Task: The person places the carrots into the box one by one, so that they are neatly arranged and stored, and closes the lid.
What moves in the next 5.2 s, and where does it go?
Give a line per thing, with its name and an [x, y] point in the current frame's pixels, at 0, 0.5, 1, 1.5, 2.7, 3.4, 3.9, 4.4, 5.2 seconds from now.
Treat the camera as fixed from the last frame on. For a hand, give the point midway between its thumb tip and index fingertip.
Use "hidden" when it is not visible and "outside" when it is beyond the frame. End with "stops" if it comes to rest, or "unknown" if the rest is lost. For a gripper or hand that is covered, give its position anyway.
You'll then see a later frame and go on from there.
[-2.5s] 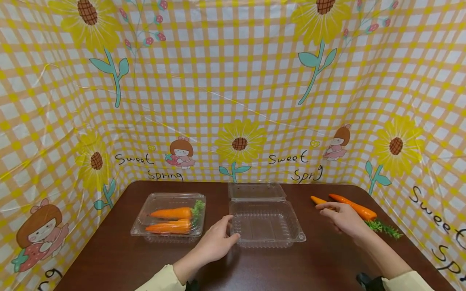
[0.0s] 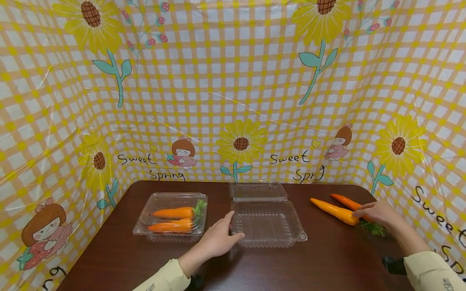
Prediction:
light orange carrot with green leaves: hidden [339, 213] [339, 213] [337, 212] [306, 197] [275, 204] [265, 210] [264, 216] [265, 216]

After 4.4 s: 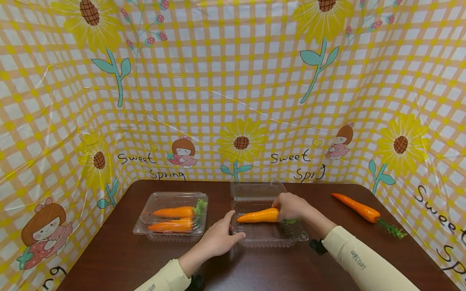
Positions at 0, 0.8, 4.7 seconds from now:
dark orange carrot with green leaves: [360, 209] [360, 209] [348, 202]
right hand: [286, 213] [294, 206] [365, 203]

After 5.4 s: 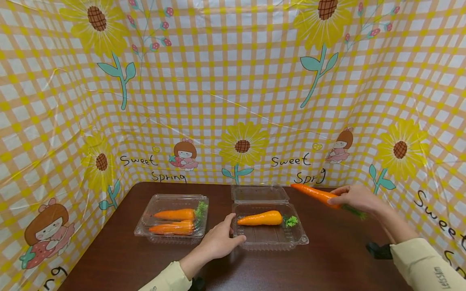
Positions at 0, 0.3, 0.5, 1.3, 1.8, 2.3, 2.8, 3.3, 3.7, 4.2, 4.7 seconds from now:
dark orange carrot with green leaves: [320, 196] [305, 197] [294, 201] [265, 226] [265, 233] stops
left hand: [253, 223] [253, 223] [253, 223] [253, 223] [254, 223] [252, 211] [250, 198] [250, 198] [250, 196] [249, 185] [248, 189]
right hand: [338, 198] [324, 198] [314, 202] [285, 222] [290, 233] [284, 209] [296, 195] [295, 200] [296, 196] [300, 190] [305, 192]

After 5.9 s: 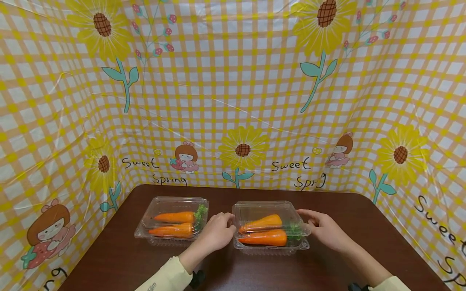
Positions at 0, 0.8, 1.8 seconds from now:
left hand: [248, 221] [248, 239] [252, 245]
right hand: [311, 215] [313, 231] [320, 243]

